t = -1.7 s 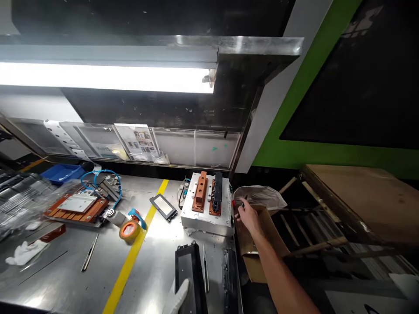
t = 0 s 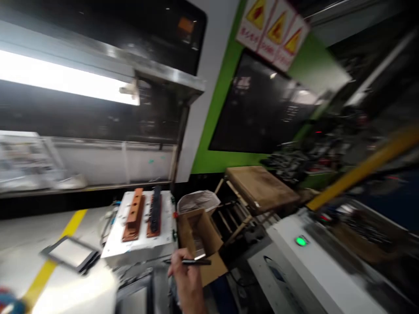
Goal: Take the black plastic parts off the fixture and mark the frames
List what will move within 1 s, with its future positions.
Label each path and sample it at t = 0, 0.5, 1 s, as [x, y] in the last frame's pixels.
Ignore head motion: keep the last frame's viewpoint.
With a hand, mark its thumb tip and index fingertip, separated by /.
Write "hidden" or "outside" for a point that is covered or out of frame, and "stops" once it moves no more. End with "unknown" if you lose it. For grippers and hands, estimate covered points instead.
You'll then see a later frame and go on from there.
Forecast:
black plastic frame with shiny panel: outside [114, 306] [111, 308]
black marker pen: [192, 262] outside outside
right hand: [178, 256]/[173, 266] outside outside

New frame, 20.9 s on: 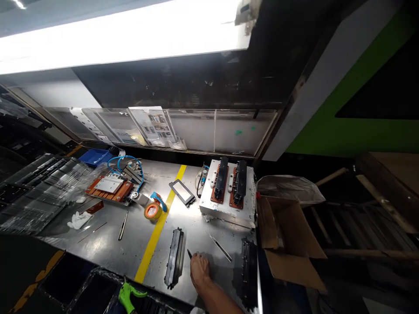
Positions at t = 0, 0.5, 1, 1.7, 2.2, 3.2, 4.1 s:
black plastic frame with shiny panel: [249, 272] [241, 278] [232, 285] [229, 290] [239, 293] [213, 252] [197, 284]
black marker pen: [191, 256] [287, 271] [287, 264] [285, 252] [264, 246] outside [283, 272]
right hand: [190, 265]/[190, 258] [292, 278]/[284, 261] unknown

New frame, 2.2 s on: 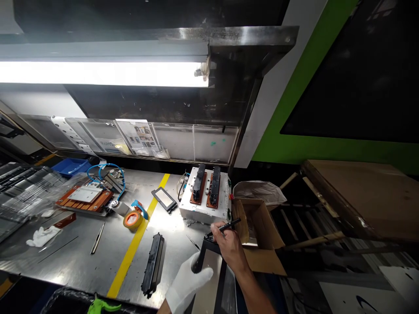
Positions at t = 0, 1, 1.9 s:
black plastic frame with shiny panel: [209, 277] [189, 246] [172, 274]
black marker pen: [225, 227] [242, 302] [236, 242]
left hand: [211, 270]/[212, 256] [181, 230]/[179, 228] [177, 243]/[193, 249]
right hand: [214, 225]/[213, 234] [221, 287]/[217, 292] [226, 243]/[222, 239]

